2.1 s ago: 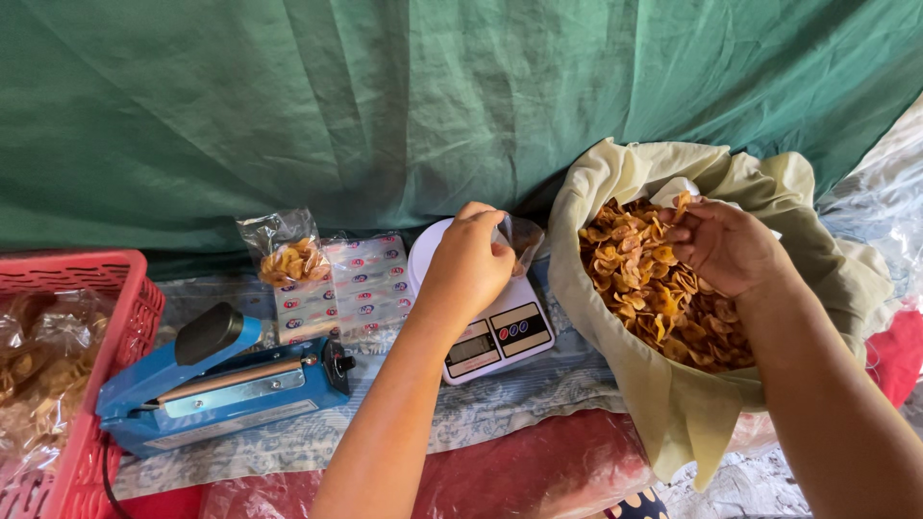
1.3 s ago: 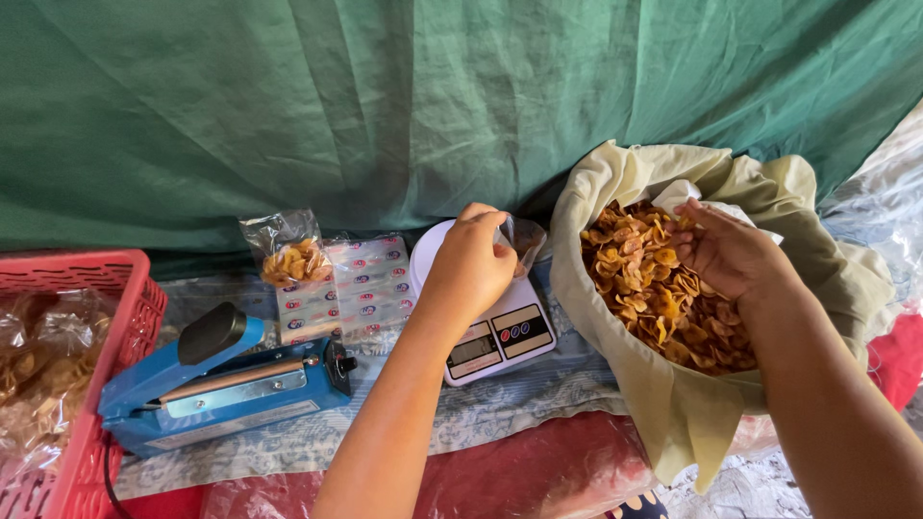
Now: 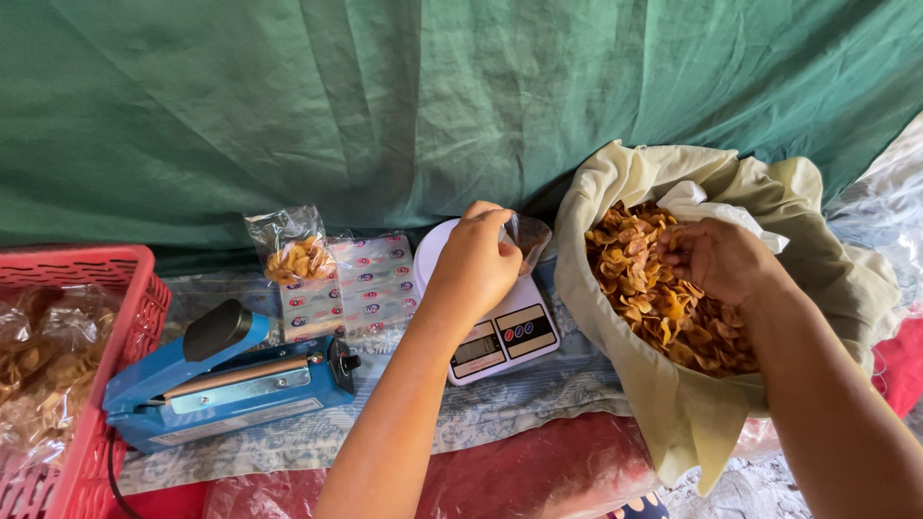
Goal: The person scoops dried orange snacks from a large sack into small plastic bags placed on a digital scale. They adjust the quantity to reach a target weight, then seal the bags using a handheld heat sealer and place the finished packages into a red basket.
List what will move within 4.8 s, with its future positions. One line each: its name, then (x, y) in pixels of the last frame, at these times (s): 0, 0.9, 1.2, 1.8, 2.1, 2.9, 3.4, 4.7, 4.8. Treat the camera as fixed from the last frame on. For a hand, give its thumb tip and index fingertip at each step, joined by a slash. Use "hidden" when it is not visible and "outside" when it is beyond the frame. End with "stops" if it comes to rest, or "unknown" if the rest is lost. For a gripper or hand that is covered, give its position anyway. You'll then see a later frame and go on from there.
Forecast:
left hand: (501, 245)/(507, 217) (507, 247)/(513, 217) (517, 262)/(508, 217) (510, 247)/(511, 216) (507, 244)/(509, 212) stops
right hand: (687, 223)/(671, 229) (635, 223)/(631, 208) (538, 231)/(523, 198) (635, 256)/(622, 242) (670, 276)/(665, 267) (612, 254)/(615, 213) (701, 250)/(685, 240) (675, 254)/(682, 243) (677, 247)/(682, 239)

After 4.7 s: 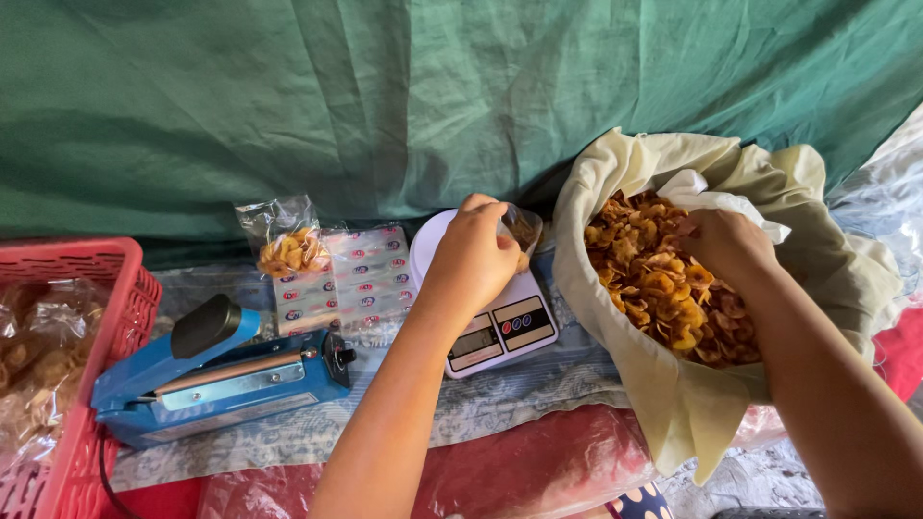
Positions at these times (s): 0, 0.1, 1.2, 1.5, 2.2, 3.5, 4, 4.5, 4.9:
small clear plastic bag of orange chips: (519, 234) (518, 234) (519, 231) (510, 240) (510, 244) (509, 240) (515, 238) (504, 251) (508, 241)
left hand: (499, 238)/(501, 210) (499, 239)/(501, 210) (502, 235)/(502, 207) (495, 234)/(497, 203) (495, 236)/(499, 206) (482, 233)/(482, 207) (495, 233)/(494, 204) (490, 232)/(490, 203) (492, 233)/(487, 200)
right hand: (675, 245)/(682, 235) (677, 238)/(682, 231) (604, 234)/(590, 214) (669, 281)/(670, 272) (552, 211)/(555, 196) (534, 238)/(530, 239) (629, 239)/(616, 215) (717, 273)/(707, 264) (698, 266)/(679, 249)

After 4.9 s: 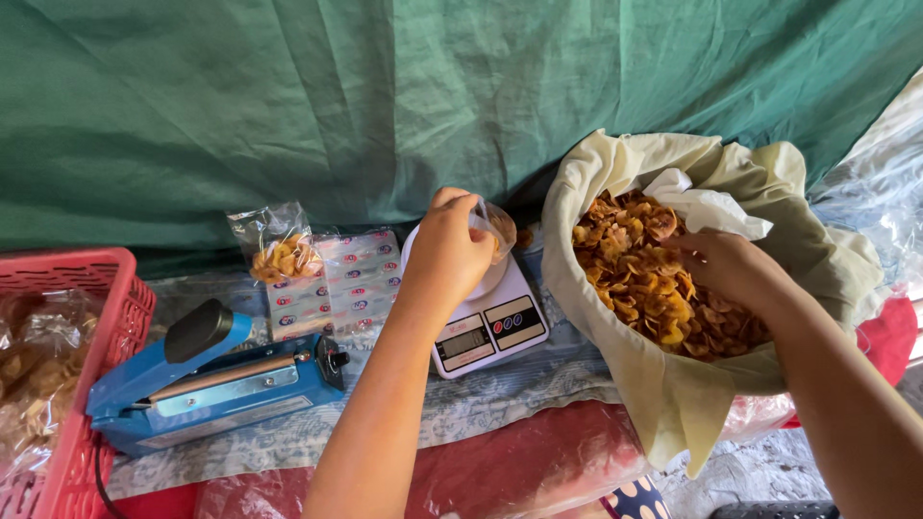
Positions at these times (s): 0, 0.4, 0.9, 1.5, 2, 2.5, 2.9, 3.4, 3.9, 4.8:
small clear plastic bag of orange chips: (495, 241) (494, 239) (496, 236) (501, 243) (489, 243) (488, 242) (492, 235) (489, 243) (488, 239) (466, 262)
left hand: (478, 233)/(474, 201) (477, 233)/(472, 202) (478, 232)/(477, 202) (478, 236)/(479, 207) (477, 232)/(475, 205) (478, 234)/(474, 204) (473, 230)/(472, 204) (470, 232)/(472, 203) (471, 229)/(471, 200) (432, 225)/(437, 229)
right hand: (685, 261)/(666, 245) (674, 276)/(655, 246) (662, 210)/(662, 190) (539, 252)/(520, 245) (668, 290)/(673, 271) (567, 213)/(568, 202) (538, 215)/(527, 199) (662, 308)/(663, 285) (664, 261)/(655, 244) (504, 247)/(510, 245)

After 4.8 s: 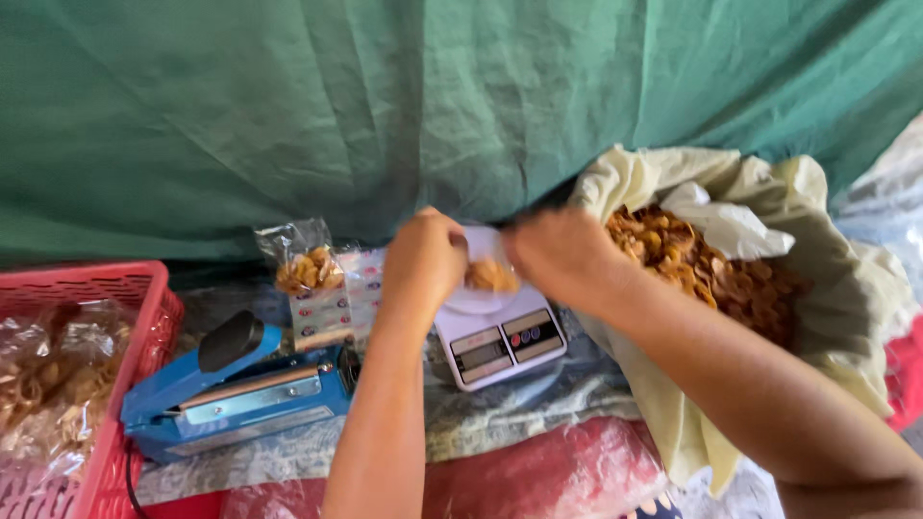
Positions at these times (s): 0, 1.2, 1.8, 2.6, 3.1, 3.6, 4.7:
small clear plastic bag of orange chips: (489, 267) (531, 173) (485, 214) (474, 251) (477, 255) (512, 246) (522, 250)
left hand: (456, 229)/(460, 233) (521, 199)/(518, 169) (472, 192)/(475, 195) (460, 226)/(436, 203) (462, 229)/(450, 226) (506, 216)/(494, 221) (507, 239)/(518, 217)
right hand: (526, 253)/(533, 250) (560, 164)/(555, 156) (511, 198)/(506, 191) (482, 222)/(486, 213) (487, 226)/(492, 202) (671, 287)/(663, 276) (686, 259)/(694, 253)

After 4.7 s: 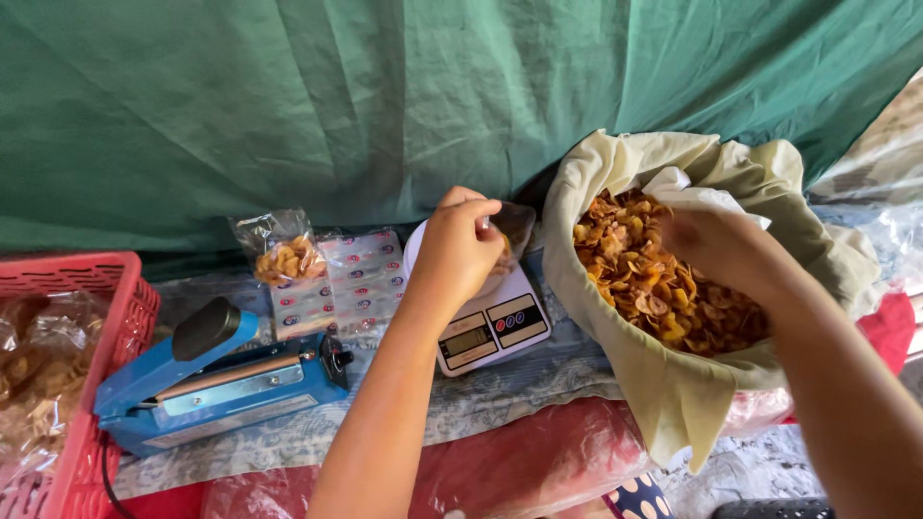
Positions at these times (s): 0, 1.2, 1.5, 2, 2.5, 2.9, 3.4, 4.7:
small clear plastic bag of orange chips: (503, 239) (486, 236) (479, 237) (476, 245) (486, 262) (485, 268) (481, 262) (469, 268)
left hand: (488, 228)/(498, 206) (454, 217)/(452, 209) (454, 214)/(445, 215) (464, 256)/(466, 257) (483, 289)/(486, 282) (488, 298)/(494, 289) (457, 257)/(452, 243) (438, 252)/(437, 244)
right hand: (666, 244)/(674, 238) (516, 229)/(515, 227) (513, 222)/(516, 225) (512, 246)/(490, 240) (526, 275)/(493, 278) (619, 248)/(595, 234) (656, 272)/(662, 261) (658, 282)/(653, 275)

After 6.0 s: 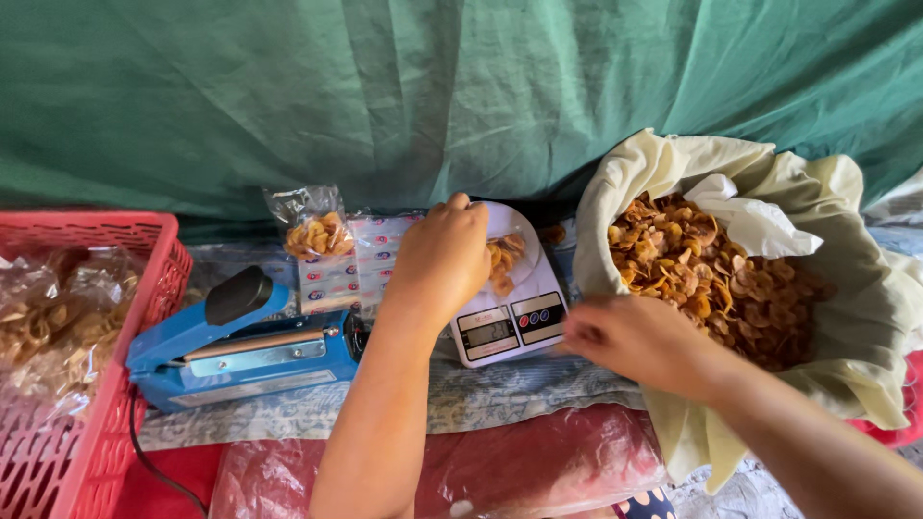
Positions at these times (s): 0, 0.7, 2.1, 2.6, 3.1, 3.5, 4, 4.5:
small clear plastic bag of orange chips: (503, 259) (513, 262) (527, 242) (550, 238) (570, 255) (539, 231) (523, 196) (513, 156)
left hand: (468, 241)/(472, 229) (492, 259)/(502, 249) (509, 264)/(514, 230) (529, 257)/(543, 220) (561, 276)/(556, 258) (528, 208)/(520, 183) (505, 157)/(502, 158) (496, 156)/(499, 150)
right hand: (565, 343)/(567, 328) (575, 321)/(571, 308) (558, 241)/(560, 235) (577, 233)/(571, 223) (589, 249)/(586, 235) (598, 228)/(604, 217) (577, 194)/(588, 148) (566, 146)/(544, 145)

